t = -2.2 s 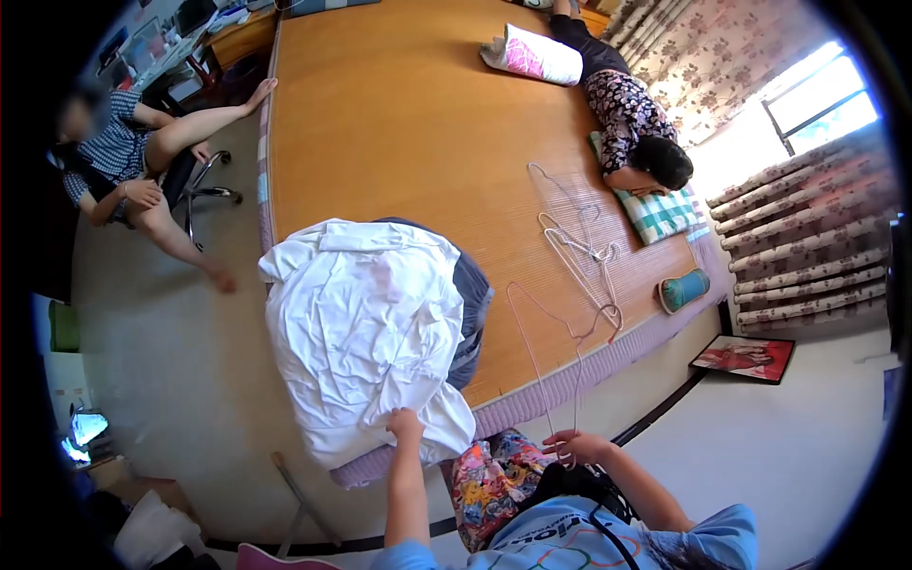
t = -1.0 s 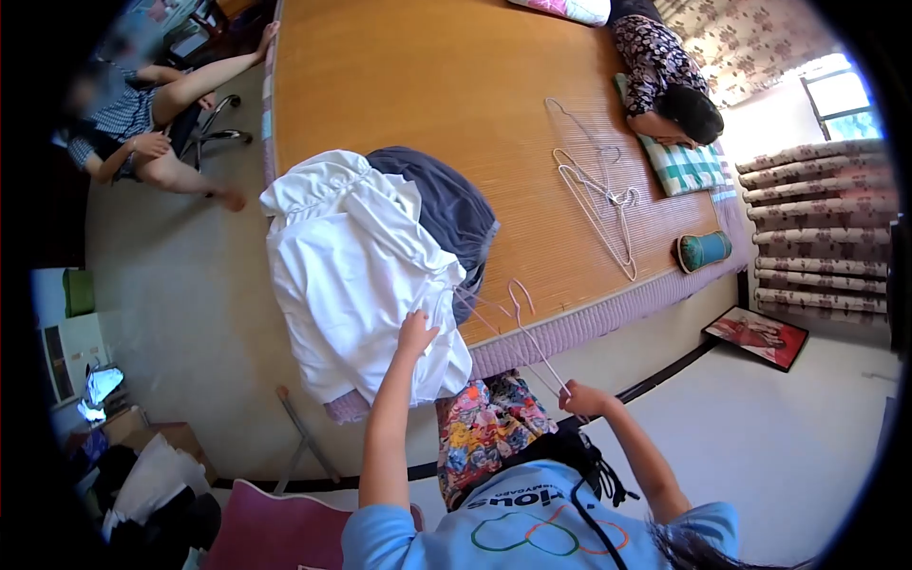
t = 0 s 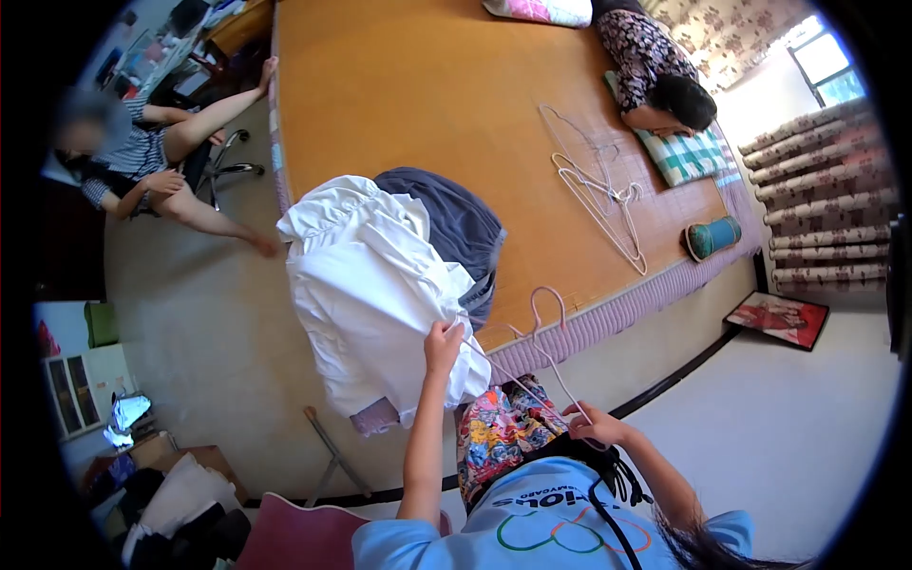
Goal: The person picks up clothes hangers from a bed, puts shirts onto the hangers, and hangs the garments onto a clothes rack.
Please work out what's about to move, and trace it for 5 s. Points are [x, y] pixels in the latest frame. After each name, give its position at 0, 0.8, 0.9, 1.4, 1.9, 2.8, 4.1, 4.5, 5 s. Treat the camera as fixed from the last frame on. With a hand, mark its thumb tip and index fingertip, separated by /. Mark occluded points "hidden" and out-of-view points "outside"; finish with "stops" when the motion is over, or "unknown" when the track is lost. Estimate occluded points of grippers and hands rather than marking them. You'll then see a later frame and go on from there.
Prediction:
pink clothes hanger: [530, 363] [470, 431] [477, 388] [444, 452] [398, 498] outside [427, 538] outside outside
white T-shirt: [382, 316] [382, 371] [383, 359] [358, 462] [413, 488] [415, 513] [444, 512] [404, 540] outside
left hand: [459, 325]/[450, 327] [447, 485]/[391, 484] [390, 526]/[335, 550] [392, 496]/[366, 505] [398, 526]/[341, 531] outside [437, 530]/[425, 547] [405, 560]/outside outside
right hand: [574, 435]/[566, 417] [564, 420]/[572, 393] [567, 430]/[570, 403] [544, 428]/[545, 408] [541, 433]/[522, 423] [476, 464]/[446, 444] [491, 483]/[461, 499] [426, 524]/[423, 521] [256, 565]/[252, 568]

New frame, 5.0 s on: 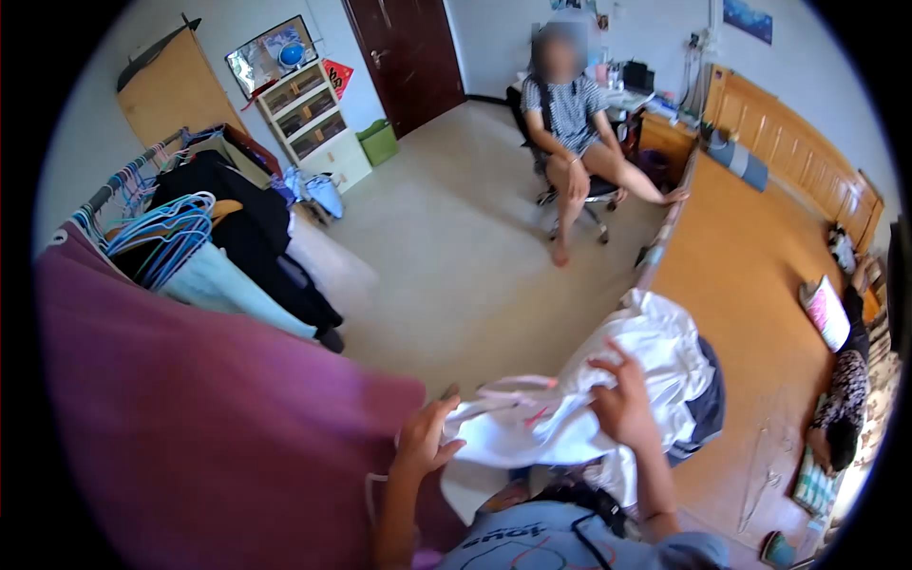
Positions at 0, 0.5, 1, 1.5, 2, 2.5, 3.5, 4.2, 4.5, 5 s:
pink clothes hanger: [506, 399] [449, 294] [413, 173] [359, 172] [324, 166] [280, 159] [177, 148] hidden hidden hidden
white T-shirt: [527, 435] [435, 360] [405, 248] [367, 189] [330, 173] [291, 159] [214, 175] [231, 206] hidden hidden
left hand: [466, 437]/[455, 403] [335, 384]/[338, 371] [328, 289]/[320, 287] [329, 216]/[322, 215] [299, 195]/[296, 199] [307, 161]/[310, 163] [244, 195]/[234, 202] [290, 187]/[292, 195] [311, 191]/[314, 200] [325, 88]/[307, 103]
right hand: [594, 400]/[601, 396] [503, 282]/[505, 276] [438, 162]/[444, 161] [377, 155]/[376, 150] [357, 144]/[355, 139] [297, 161]/[299, 163] [193, 150]/[194, 153] [227, 230]/[227, 237] [306, 240]/[309, 243] [349, 281]/[349, 289]

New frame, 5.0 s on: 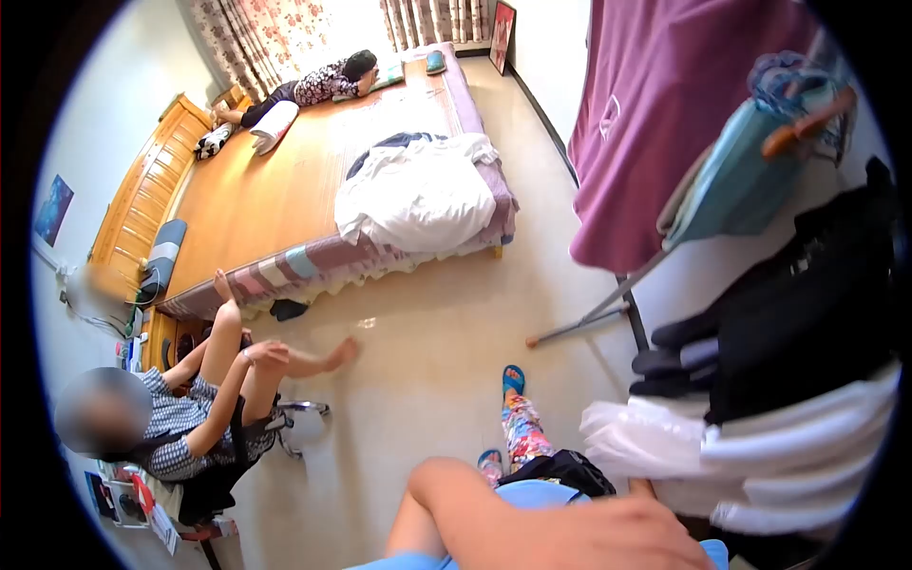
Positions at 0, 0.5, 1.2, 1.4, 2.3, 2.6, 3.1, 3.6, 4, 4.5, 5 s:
white clothes hanger: hidden hidden [409, 101] [409, 101] [409, 101] [409, 101] [409, 101] [415, 90] [427, 75] [446, 74] [465, 66]

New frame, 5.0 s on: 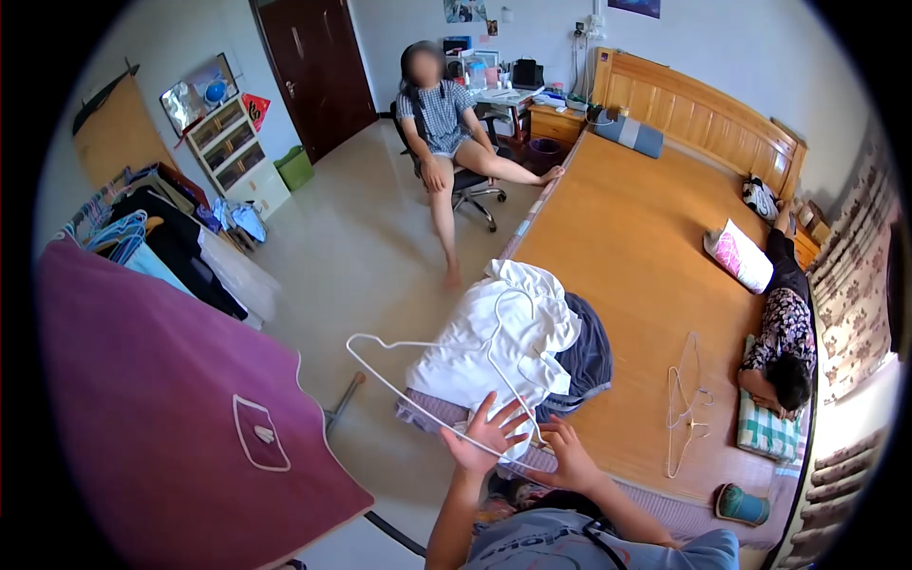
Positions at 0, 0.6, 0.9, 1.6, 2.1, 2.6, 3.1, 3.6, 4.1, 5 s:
white clothes hanger: [456, 382] [495, 348] [536, 314] [562, 399] [545, 364] [572, 392] [561, 383] [560, 368] [552, 351] [558, 340]
white ruffled blouse: [492, 349] [492, 349] [492, 349] [500, 348] [495, 346] [506, 338] [503, 345] [504, 335] [505, 337] [533, 261]
left hand: [436, 428]/[496, 392] [481, 399]/[541, 373] [534, 381]/[570, 359] [506, 430]/[487, 418] [459, 435]/[456, 428] [546, 358]/[540, 347] [527, 339]/[528, 343] [539, 325]/[536, 316] [544, 307]/[543, 304] [544, 308]/[540, 291]
right hand: [530, 471]/[543, 442] [569, 445]/[545, 444] [561, 411]/[520, 424] [558, 439]/[570, 453] [540, 409]/[549, 417] [550, 449]/[555, 461] [542, 445]/[549, 453] [548, 422]/[552, 430] [540, 400]/[545, 409] [536, 374]/[551, 366]

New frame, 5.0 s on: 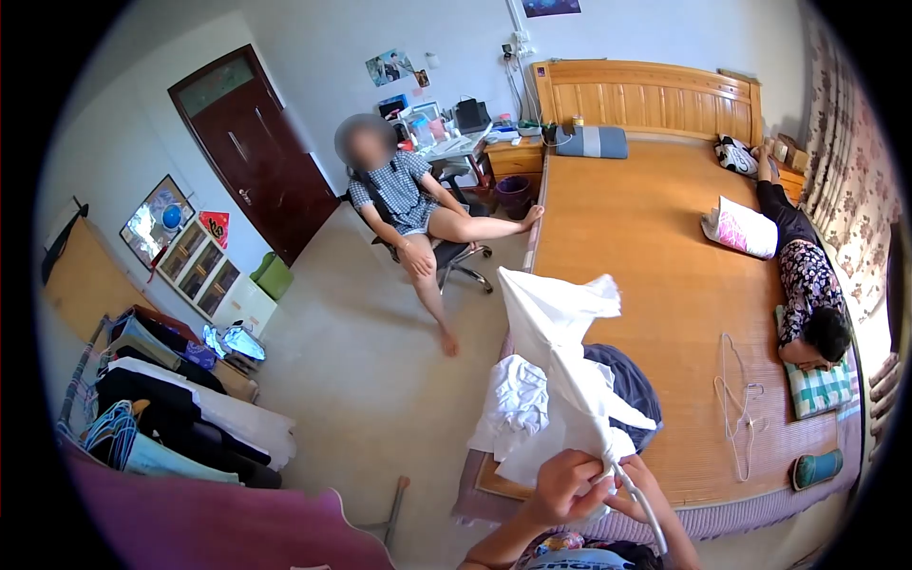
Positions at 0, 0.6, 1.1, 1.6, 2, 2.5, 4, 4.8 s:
white clothes hanger: [620, 470] [629, 549] outside outside outside outside [272, 455] [242, 364]
white ruffled blouse: [563, 370] [563, 450] [556, 497] [521, 506] [495, 534] outside [284, 495] [251, 350]
left hand: [608, 477]/[600, 464] [630, 534]/[642, 507] outside outside outside outside [274, 472]/[265, 463] [234, 379]/[234, 382]
right hand: [603, 504]/[616, 488] [632, 548]/[648, 535] [620, 564]/[645, 539] outside/[621, 527] [633, 505]/[618, 498] [522, 569]/[521, 559] [323, 491]/[313, 493] [267, 316]/[263, 314]

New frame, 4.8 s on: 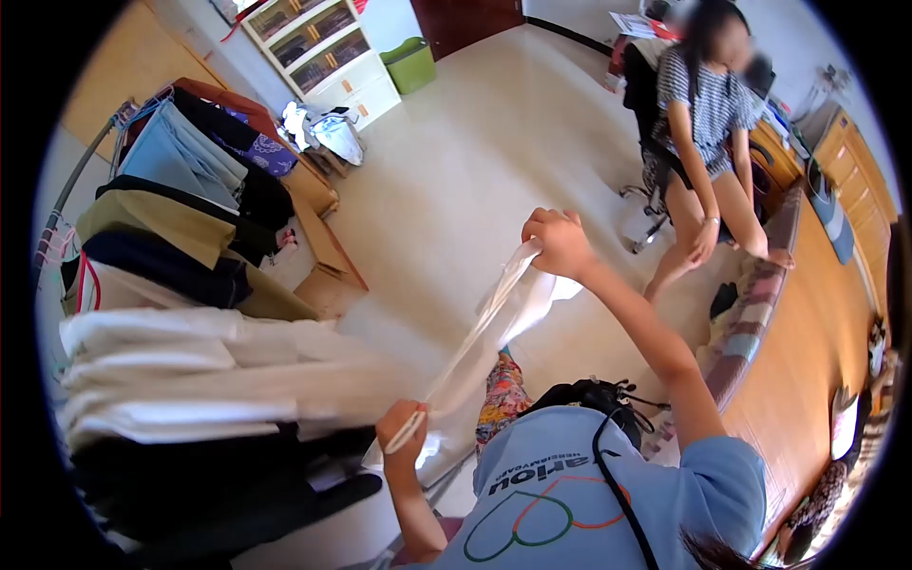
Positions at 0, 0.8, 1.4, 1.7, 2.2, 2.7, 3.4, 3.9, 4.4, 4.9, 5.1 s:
white clothes hanger: [449, 370] [282, 213] [236, 144] [191, 129] [101, 193] [90, 228] hidden hidden hidden hidden hidden
white ruffled blouse: [484, 342] [302, 193] [257, 135] [209, 124] [145, 177] [155, 208] hidden hidden hidden hidden hidden
left hand: [421, 405]/[419, 411] [286, 205]/[288, 210] [233, 144]/[228, 146] [200, 163]/[190, 159] [137, 164]/[123, 179] [108, 201]/[95, 210] [356, 182]/[369, 189] [390, 256]/[399, 260] [567, 260]/[567, 250] [624, 457]/[619, 453] [660, 530]/[659, 522]
right hand: [538, 252]/[529, 242] [300, 148]/[287, 144] [269, 111]/[268, 106] [199, 102]/[197, 94] [89, 225]/[90, 223] [86, 253]/[89, 257] [305, 254]/[306, 256] [351, 279]/[350, 281] [462, 434]/[456, 434] [554, 560]/[550, 559] outside

